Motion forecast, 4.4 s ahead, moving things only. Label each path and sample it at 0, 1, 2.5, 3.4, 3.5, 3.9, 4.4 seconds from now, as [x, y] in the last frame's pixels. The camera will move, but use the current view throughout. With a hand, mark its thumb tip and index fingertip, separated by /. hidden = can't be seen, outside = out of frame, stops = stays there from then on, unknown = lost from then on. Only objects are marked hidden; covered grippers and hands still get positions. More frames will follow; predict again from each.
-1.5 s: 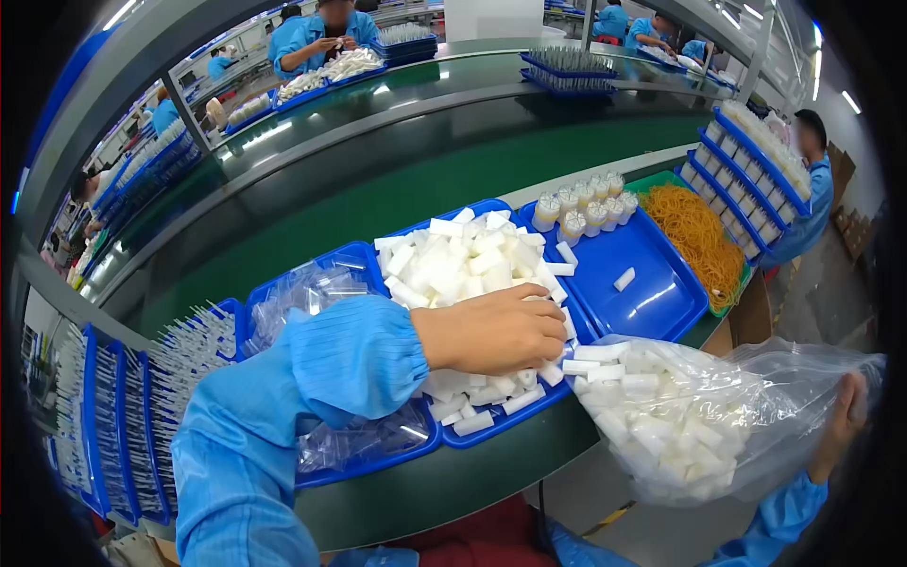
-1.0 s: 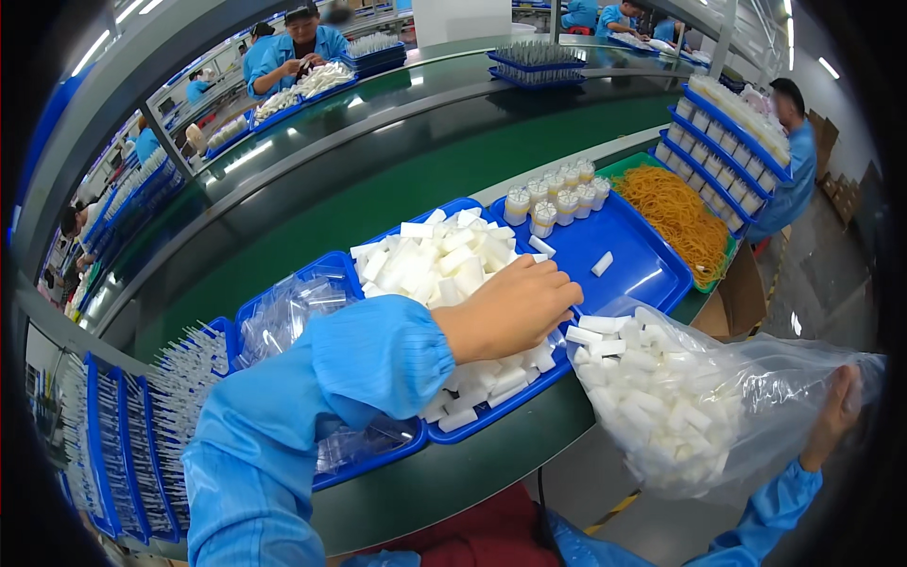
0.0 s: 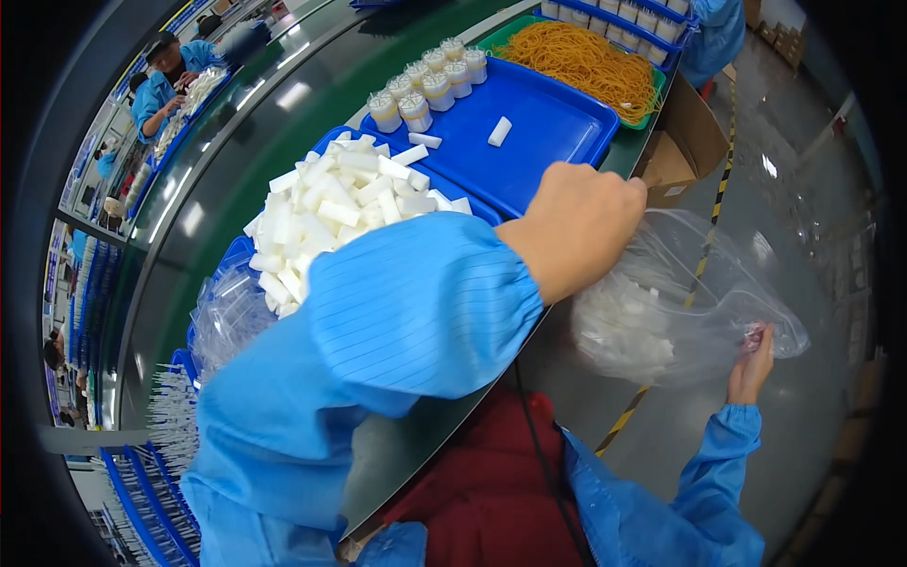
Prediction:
clear plastic bag of white foam pieces: [669, 305] [581, 331] hidden hidden hidden hidden hidden
white pronged plastic holder: hidden hidden hidden [220, 500] [227, 494] [236, 495] [372, 452]
white foam piece: [499, 132] [499, 132] hidden [455, 153] [455, 166] [414, 253] [328, 384]
left hand: [613, 219]/[611, 208] [225, 204]/[224, 194] [269, 511]/[281, 497] [230, 497]/[214, 494] [239, 496]/[224, 492] [269, 513]/[235, 510] [396, 480]/[378, 467]
right hand: [772, 325]/[762, 324] [580, 369]/[573, 372] [451, 145]/[458, 133] [457, 153]/[440, 125] [453, 163]/[437, 134] [426, 237]/[393, 210] [329, 369]/[325, 355]

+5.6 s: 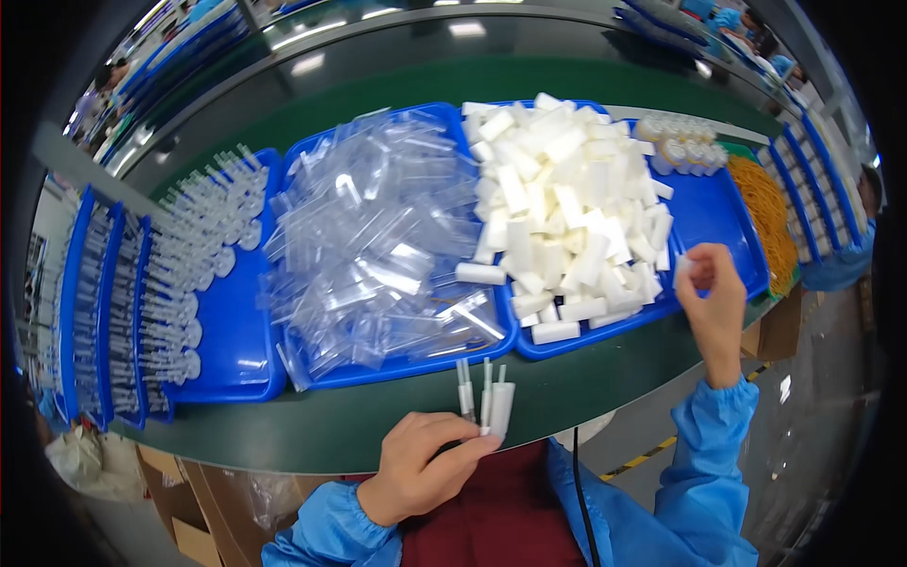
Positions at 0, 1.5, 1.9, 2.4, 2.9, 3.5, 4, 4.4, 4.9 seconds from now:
white pronged plastic holder: [483, 405] [481, 425] [471, 416] [457, 426] [455, 414] [482, 409] [478, 411] [473, 426] [466, 416]
white foam piece: [685, 269] [496, 396] [480, 419] [472, 432] [469, 412] [497, 407] [496, 413] [494, 427] hidden
white foam piece: hidden hidden hidden hidden hidden hidden [511, 377] [496, 359] [475, 413]
left hand: [472, 449]/[493, 440] [471, 479]/[497, 452] [464, 473]/[487, 450] [459, 462]/[454, 453] [449, 454]/[468, 440] [476, 454]/[495, 439] [472, 463]/[498, 444] [468, 481]/[490, 459] [457, 468]/[489, 448]
right hand: [684, 270]/[692, 259] [517, 382]/[504, 362] [499, 403]/[479, 386] [481, 423]/[463, 383] [492, 332]/[485, 299] [569, 315]/[553, 292] [522, 370]/[507, 349] [507, 347]/[496, 327] [491, 399]/[466, 382]

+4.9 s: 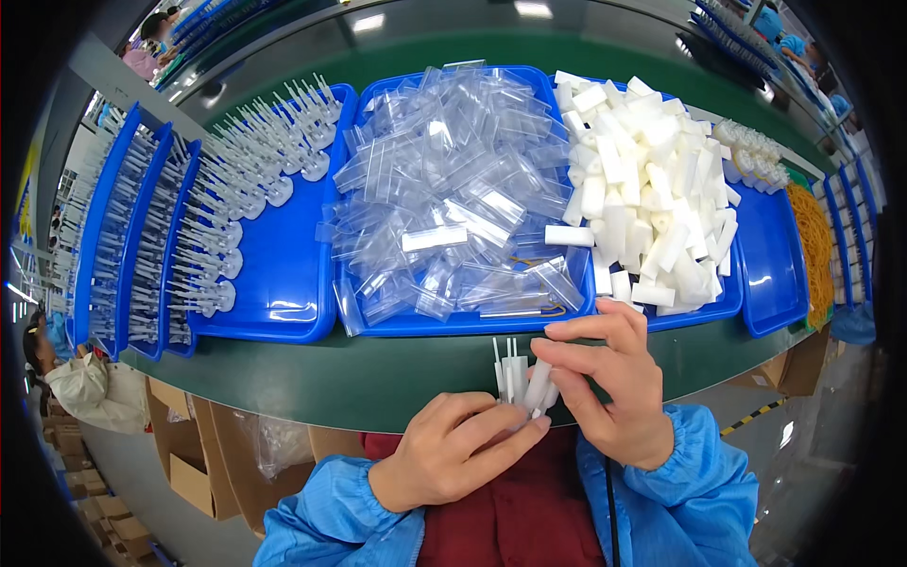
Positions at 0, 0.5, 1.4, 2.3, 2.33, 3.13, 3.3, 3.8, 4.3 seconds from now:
white pronged plastic holder: [520, 387] [514, 394] [521, 393] [526, 388] [527, 387] [524, 400] [530, 404] [539, 398] [504, 389]
white foam piece: [539, 384] [524, 397] hidden hidden hidden hidden hidden hidden hidden
white foam piece: hidden hidden hidden [599, 234] [603, 230] [530, 405] [545, 423] [550, 418] [504, 406]
left hand: [499, 442]/[541, 424] [498, 432]/[503, 417] [503, 444]/[535, 421] [506, 430]/[523, 415] [506, 430]/[524, 414] [501, 436]/[521, 423] [509, 437]/[514, 429] [529, 456]/[523, 404] [504, 424]/[506, 383]
right hand: [555, 371]/[538, 349] [560, 383]/[537, 352] [556, 363]/[543, 336] [617, 249]/[605, 202] [619, 249]/[607, 201] [534, 412]/[528, 369] [542, 437]/[541, 398] [540, 442]/[553, 407] [570, 299]/[572, 258]

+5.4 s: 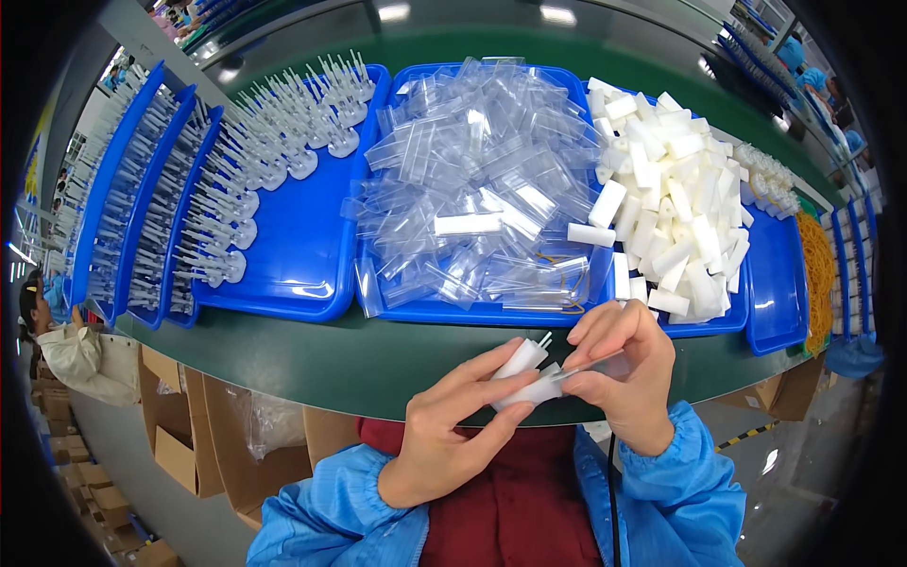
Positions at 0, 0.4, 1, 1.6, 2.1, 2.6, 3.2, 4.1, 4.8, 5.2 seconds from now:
clear plastic sleeve: [595, 369] [581, 368] [558, 372] [551, 405] [526, 398] hidden hidden hidden hidden hidden
clear plastic sleeve: hidden hidden hidden hidden hidden [579, 339] [564, 368] [557, 381] [537, 400] [536, 400]
left hand: [525, 409]/[532, 371] [529, 408]/[540, 375] [522, 397]/[530, 358] [508, 425]/[515, 376] [504, 404]/[511, 364] [498, 391]/[508, 356] [504, 392]/[514, 362] [509, 393]/[517, 367] [501, 421]/[482, 383] [498, 413]/[497, 366]
right hand: [553, 385]/[601, 351] [548, 394]/[588, 347] [558, 381]/[571, 340] [556, 422]/[571, 381] [572, 293]/[575, 260] [595, 351]/[593, 314] [574, 374]/[576, 339] [558, 388]/[568, 357] [557, 399]/[572, 356] [545, 415]/[553, 374]

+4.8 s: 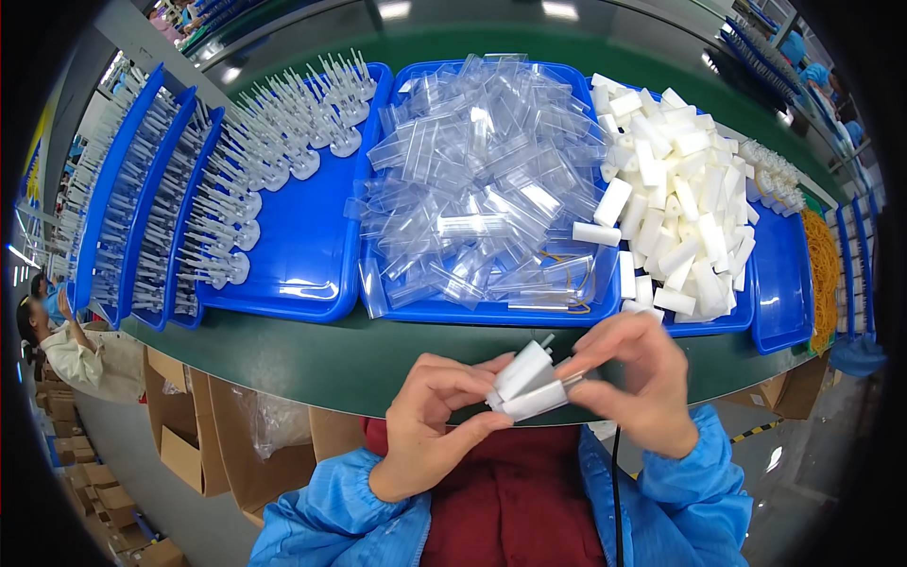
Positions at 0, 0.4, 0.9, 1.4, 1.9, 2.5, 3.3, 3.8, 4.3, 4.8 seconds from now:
white pronged plastic holder: [527, 386] [521, 380] [485, 369] [512, 363] [505, 365] [508, 362] [524, 382] [470, 365] [503, 363] [512, 366]
clear plastic sleeve: hidden hidden hidden [574, 338] [554, 370] [544, 363] [532, 395] [485, 372] hidden hidden
clear plastic sleeve: hidden hidden hidden hidden hidden hidden hidden hidden [575, 330] [562, 367]
left hand: [505, 420]/[486, 383] [503, 412]/[501, 365] [475, 399]/[465, 360] [500, 394]/[497, 360] [502, 387]/[503, 360] [504, 383]/[507, 351] [499, 420]/[503, 373] [457, 391]/[458, 353] [488, 390]/[498, 354] [503, 399]/[511, 369]
right hand: [561, 399]/[577, 355] [550, 415]/[558, 373] [547, 306]/[525, 269] [574, 353]/[590, 288] [554, 381]/[571, 343] [554, 369]/[559, 342] [552, 413]/[555, 378] [488, 293]/[474, 256] [559, 354]/[579, 292] [537, 378]/[573, 343]

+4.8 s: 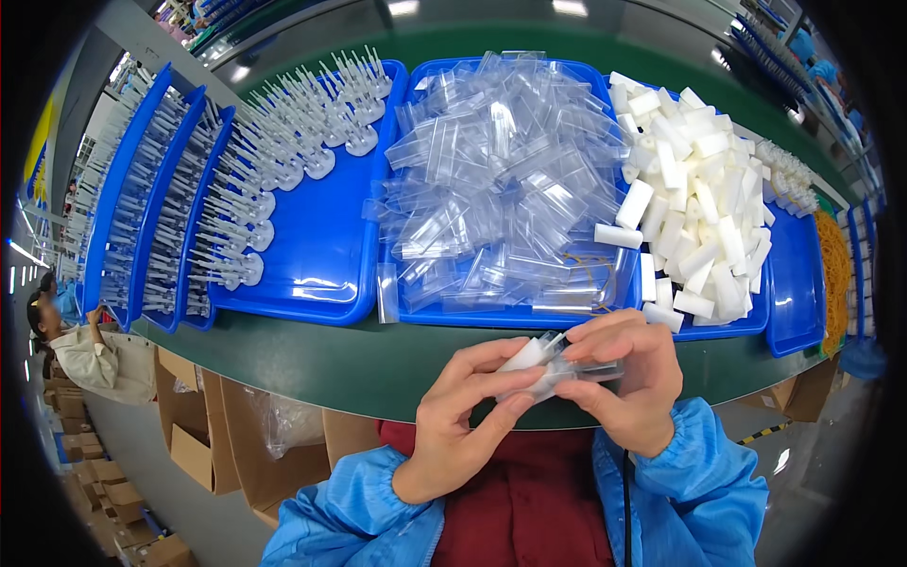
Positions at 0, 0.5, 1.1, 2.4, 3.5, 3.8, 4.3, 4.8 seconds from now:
white pronged plastic holder: [533, 370] [541, 370] [545, 392] [523, 362] [524, 375] [542, 361] [549, 402] [538, 402]
clear plastic sleeve: [584, 371] [577, 367] [551, 409] hidden hidden hidden hidden hidden
clear plastic sleeve: hidden hidden hidden [569, 352] [539, 391] [564, 362] hidden hidden
left hand: [523, 402]/[532, 373] [525, 402]/[536, 365] [524, 434]/[531, 387] [517, 392]/[520, 359] [525, 398]/[530, 363] [554, 430]/[539, 342] [521, 396]/[534, 350] [571, 420]/[577, 383]
right hand: [559, 383]/[596, 348] [572, 374]/[594, 323] [554, 431]/[567, 384] [577, 366]/[581, 320] [567, 395]/[556, 371] [545, 416]/[597, 296] [556, 429]/[557, 354] [548, 433]/[534, 373]

